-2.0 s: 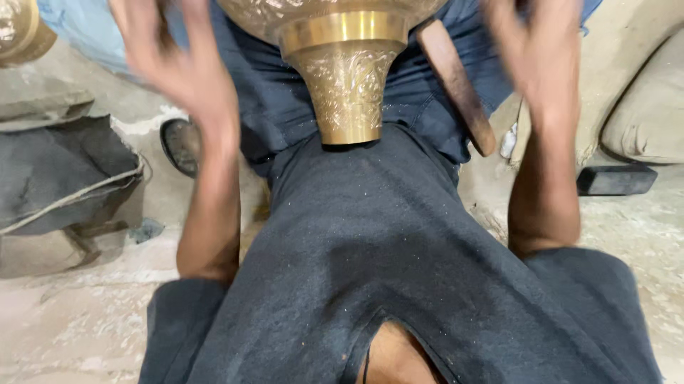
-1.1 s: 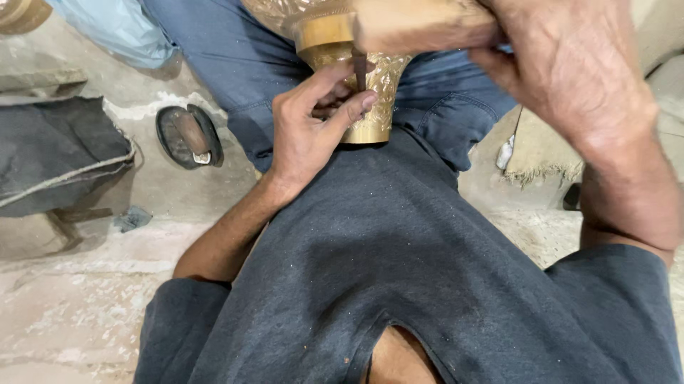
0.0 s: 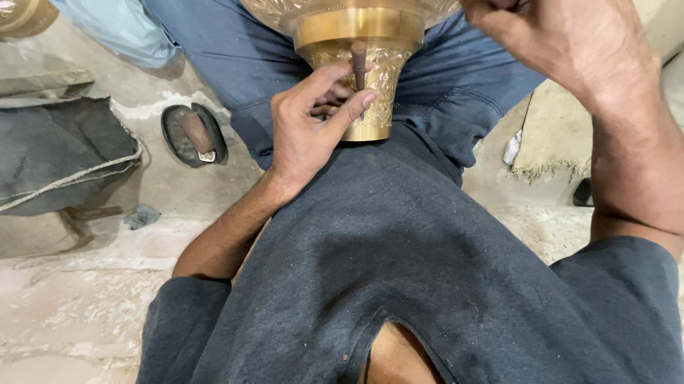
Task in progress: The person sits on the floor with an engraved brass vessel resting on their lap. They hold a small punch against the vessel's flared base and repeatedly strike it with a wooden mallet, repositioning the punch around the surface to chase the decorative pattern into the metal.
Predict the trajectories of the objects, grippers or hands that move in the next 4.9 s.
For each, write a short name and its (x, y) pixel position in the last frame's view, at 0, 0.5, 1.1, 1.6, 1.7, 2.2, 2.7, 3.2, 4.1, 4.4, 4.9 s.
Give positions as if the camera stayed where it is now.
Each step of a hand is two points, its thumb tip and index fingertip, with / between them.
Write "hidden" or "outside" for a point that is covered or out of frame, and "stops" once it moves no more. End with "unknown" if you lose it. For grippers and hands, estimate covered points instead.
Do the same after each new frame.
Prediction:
wooden mallet stick: (438, 16) (432, 16) (437, 21) (435, 19) (488, 3) (427, 30) (428, 25) (420, 35) (421, 32) (440, 5) (425, 31)
small metal punch: (359, 73) (359, 76) (361, 74) (363, 72) (364, 70) (365, 79) (357, 86) (353, 90) (355, 86) (352, 80) (356, 88)
left hand: (370, 98)/(359, 68) (369, 96)/(359, 64) (370, 97)/(360, 61) (371, 98)/(363, 64) (371, 99)/(362, 63) (370, 101)/(361, 68) (368, 107)/(353, 77) (366, 105)/(348, 83) (366, 104)/(351, 80) (366, 104)/(353, 73) (368, 103)/(353, 79)
right hand: (485, 22)/(507, 12) (492, 18)/(513, 3) (489, 6)/outside (492, 38)/(490, 1) (476, 37)/(491, 7) (465, 41)/(471, 15) (478, 35)/(489, 6) (480, 31)/(500, 10) (484, 32)/(492, 6) (477, 26)/(510, 2) (476, 31)/(482, 6)

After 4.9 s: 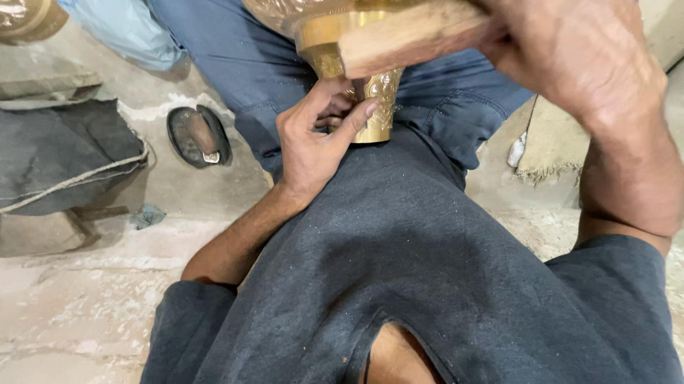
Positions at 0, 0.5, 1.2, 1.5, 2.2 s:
wooden mallet stick: (427, 34) (450, 27) (481, 16) (429, 39) (440, 26)

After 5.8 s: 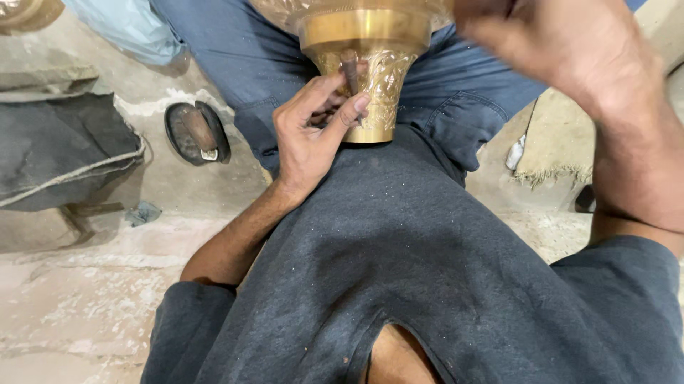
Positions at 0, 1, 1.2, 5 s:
wooden mallet stick: (479, 7) (426, 25) (414, 44) hidden
right hand: (479, 15)/(507, 8) (468, 47)/(478, 9) (466, 53)/(464, 13) (488, 29)/(515, 22)

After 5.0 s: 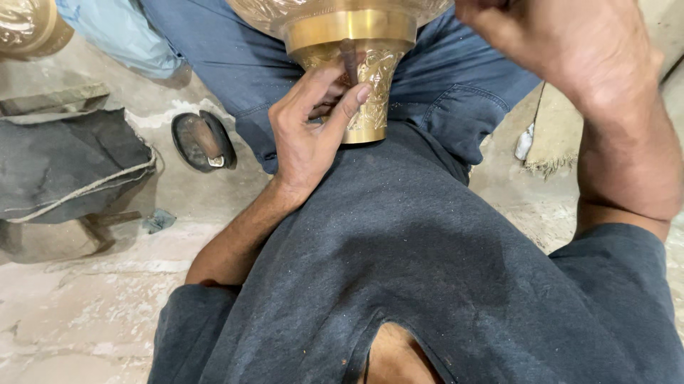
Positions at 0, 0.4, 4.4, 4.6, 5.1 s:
wooden mallet stick: hidden (442, 11) (524, 35) (488, 33) (457, 39)
small metal punch: (351, 67) (353, 70) hidden (379, 73) (391, 77)
left hand: (364, 94)/(347, 64) (366, 94)/(351, 67) outside/(221, 1) (377, 98)/(371, 74) (388, 111)/(386, 74)
right hand: (484, 17)/(512, 7) (474, 21)/(497, 15) outside (473, 66)/(492, 45) (477, 75)/(483, 28)

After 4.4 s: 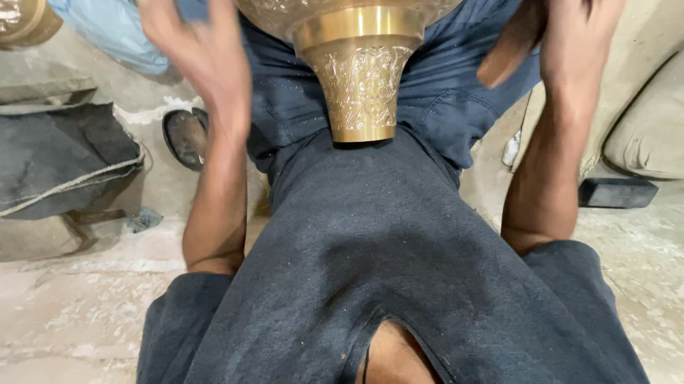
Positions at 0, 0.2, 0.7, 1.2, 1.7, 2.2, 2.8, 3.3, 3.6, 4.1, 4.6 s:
wooden mallet stick: (513, 45) (480, 41) (451, 46) (504, 35) (493, 33) (458, 46) (480, 29) (502, 35) (456, 46) (471, 32) (504, 35)
small metal punch: hidden (376, 75) (387, 80) stops
left hand: outside (373, 100)/(368, 76) (383, 113)/(383, 77) stops
right hand: outside (465, 73)/(483, 54) (469, 82)/(476, 36) (484, 67)/(507, 51) (481, 69)/(503, 39) (489, 74)/(503, 39) (481, 70)/(492, 33) (478, 65)/(503, 43) (474, 65)/(503, 51) (486, 64)/(490, 22) (472, 65)/(505, 55)

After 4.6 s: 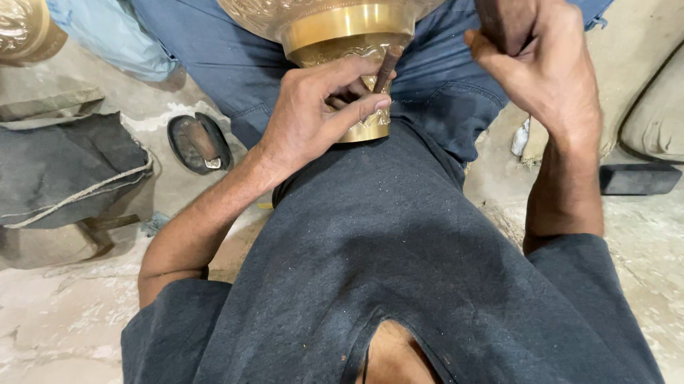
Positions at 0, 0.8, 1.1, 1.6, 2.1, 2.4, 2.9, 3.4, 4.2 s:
wooden mallet stick: (506, 21) (526, 21) (522, 22) (526, 24) (515, 30) (522, 33) (507, 32) (449, 50) (535, 35)
small metal punch: (386, 71) (385, 69) (386, 69) (389, 69) (390, 70) (389, 73) (391, 75) (391, 84) (395, 83)
right hand: (473, 55)/(507, 42) (495, 35)/(502, 19) (491, 23)/(506, 31) (479, 48)/(503, 49) (475, 57)/(494, 43) (482, 60)/(494, 37) (478, 52)/(496, 40) (469, 59)/(490, 45) (470, 49)/(491, 35)

